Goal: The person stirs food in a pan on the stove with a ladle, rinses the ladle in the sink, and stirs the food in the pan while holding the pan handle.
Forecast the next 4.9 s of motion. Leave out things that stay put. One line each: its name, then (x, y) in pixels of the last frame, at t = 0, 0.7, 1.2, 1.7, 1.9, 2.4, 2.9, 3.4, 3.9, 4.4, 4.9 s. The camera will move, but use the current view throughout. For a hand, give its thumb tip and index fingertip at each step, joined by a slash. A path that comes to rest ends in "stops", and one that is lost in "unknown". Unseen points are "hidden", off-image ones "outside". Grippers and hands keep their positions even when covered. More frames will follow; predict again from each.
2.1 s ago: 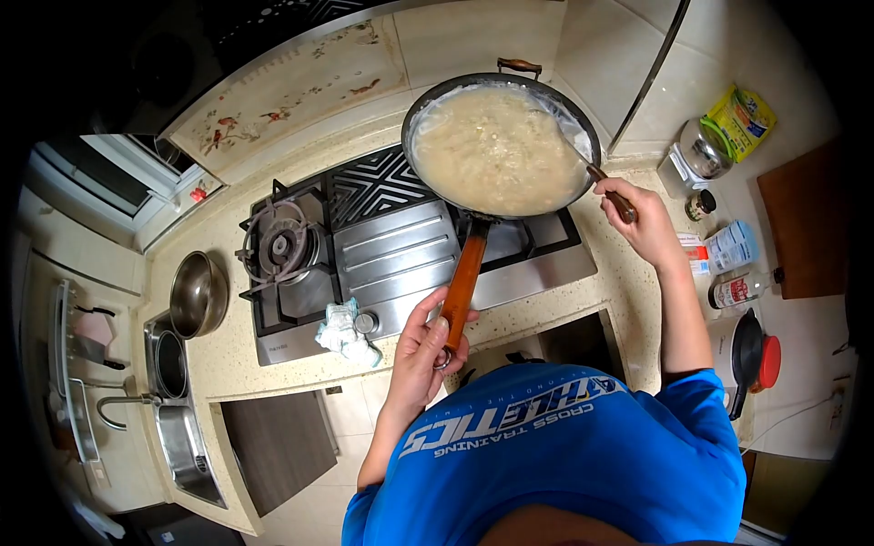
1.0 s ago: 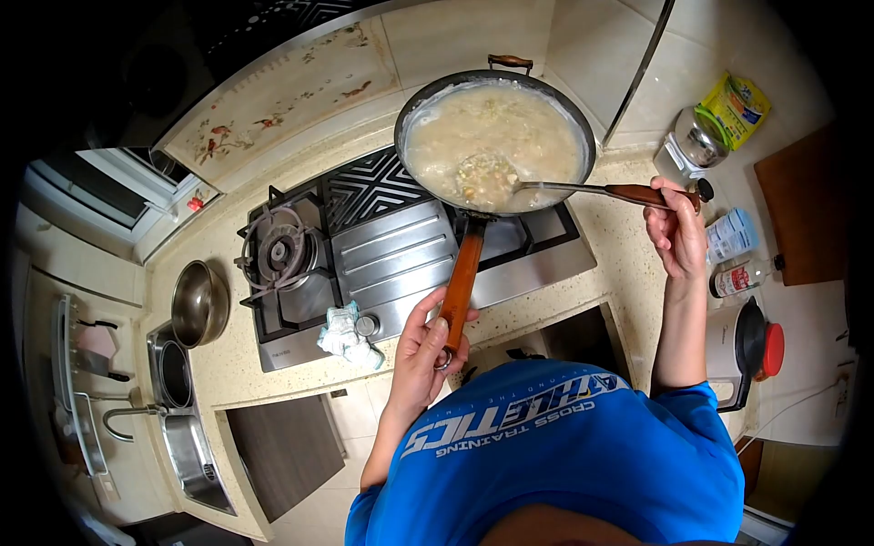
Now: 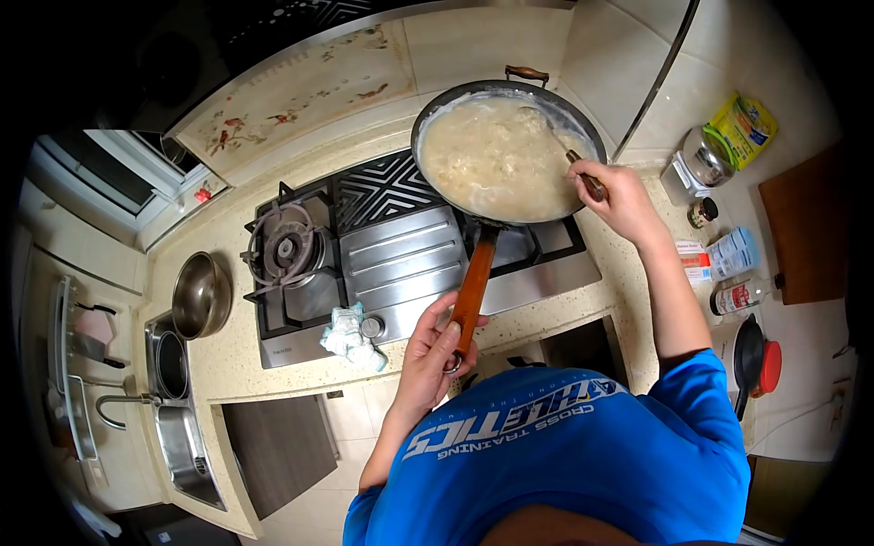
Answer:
metal ladle with wooden handle: (568, 152) (550, 176) (572, 195) (600, 167) (598, 154) (587, 185) (584, 206) (587, 206) (591, 210) (591, 193) (583, 215)
right hand: (581, 185)/(578, 174) (591, 176)/(581, 175) (659, 197)/(645, 192) (656, 201)/(648, 189) (624, 203)/(620, 188) (613, 221)/(608, 210) (652, 209)/(640, 202) (675, 213)/(660, 207) (675, 224)/(661, 216) (659, 245)/(653, 229) (625, 283)/(619, 269)

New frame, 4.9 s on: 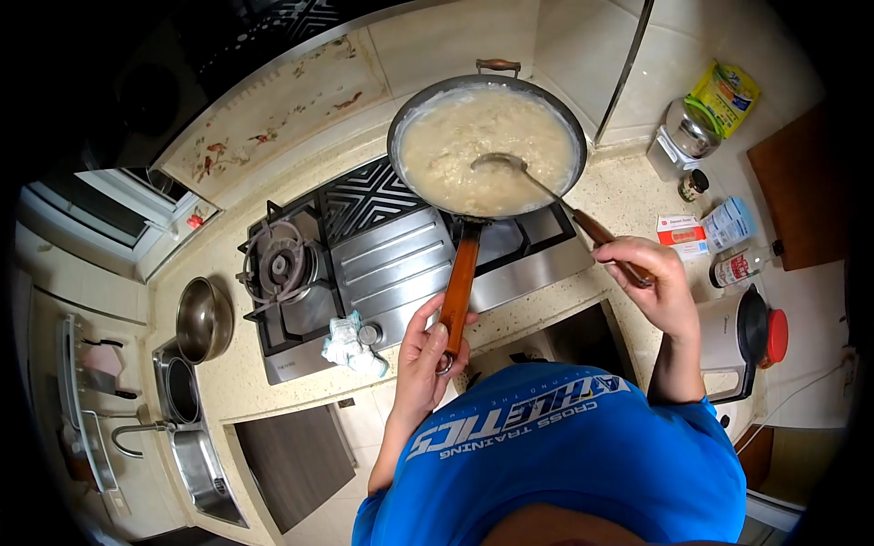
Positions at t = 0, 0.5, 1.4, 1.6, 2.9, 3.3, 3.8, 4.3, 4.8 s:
metal ladle with wooden handle: (560, 202) (538, 222) (531, 226) stops
left hand: (439, 328)/(444, 294) (439, 329)/(444, 295) (441, 327)/(446, 295) (441, 327)/(446, 295) (440, 327)/(445, 295) (440, 328)/(444, 294) (441, 328)/(445, 294) (413, 316)/(426, 297) (455, 318)/(444, 296)
right hand: (610, 268)/(602, 254) (578, 294)/(566, 256) (558, 294)/(561, 271) (556, 292)/(557, 268) stops

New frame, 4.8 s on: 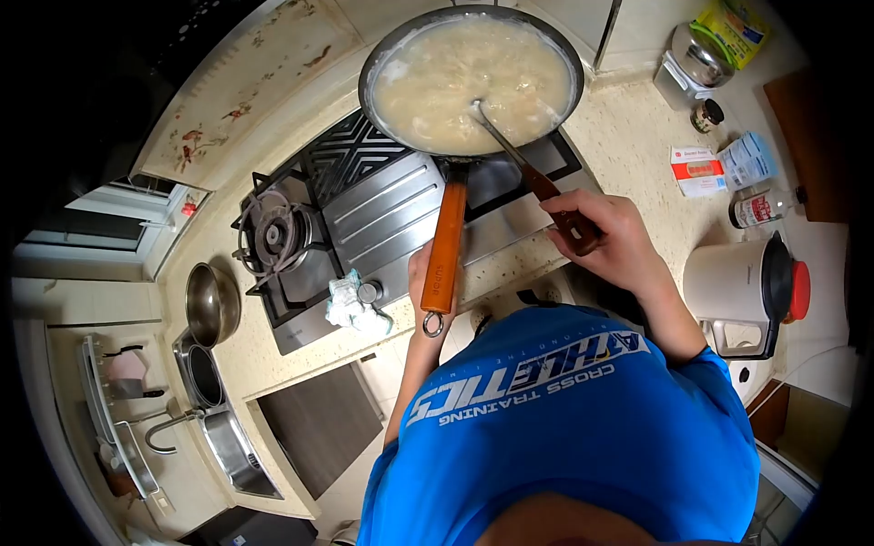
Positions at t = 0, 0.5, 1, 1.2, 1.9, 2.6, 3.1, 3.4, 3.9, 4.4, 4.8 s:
metal ladle with wooden handle: (519, 161) (520, 155) (521, 157) (519, 156) (511, 151) (512, 152) (510, 150) (502, 149) (508, 149) (507, 146) (518, 137)
left hand: (454, 267)/(440, 245) (455, 260)/(445, 239) (456, 257)/(445, 244) (455, 255)/(443, 256) (455, 279)/(442, 259) (414, 272)/(446, 249) (418, 270)/(452, 255) (420, 271)/(453, 257) (421, 268)/(451, 251) (427, 261)/(456, 245) (423, 258)/(457, 251)
right hand: (554, 234)/(552, 209) (553, 229)/(550, 205) (553, 228)/(552, 204) (551, 226)/(550, 205) (548, 229)/(543, 200) (547, 227)/(543, 198) (540, 224)/(539, 194) (532, 225)/(528, 193) (536, 223)/(536, 195) (536, 221)/(538, 190) (552, 200)/(550, 171)

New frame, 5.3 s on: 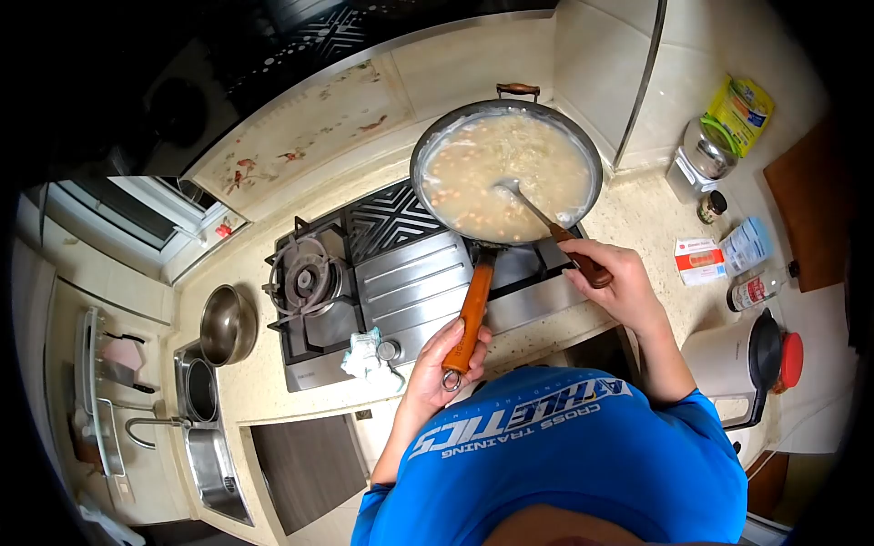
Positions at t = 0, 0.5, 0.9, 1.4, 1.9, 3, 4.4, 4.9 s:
metal ladle with wooden handle: (548, 222) (547, 221) (550, 216) (529, 192) (549, 217) (580, 194) (533, 173) (540, 216)
left hand: (456, 321)/(481, 324) (454, 324)/(478, 329) (472, 321)/(461, 281) (479, 327)/(474, 288) (476, 330)/(475, 290) (473, 324)/(468, 287) (467, 329)/(467, 294) (466, 334)/(465, 295)
right hand: (571, 275)/(568, 248) (572, 270)/(570, 243) (571, 262)/(569, 237) (548, 235)/(544, 211) (580, 257)/(573, 236) (598, 228)/(596, 211) (555, 197)/(552, 180) (577, 249)/(568, 229)

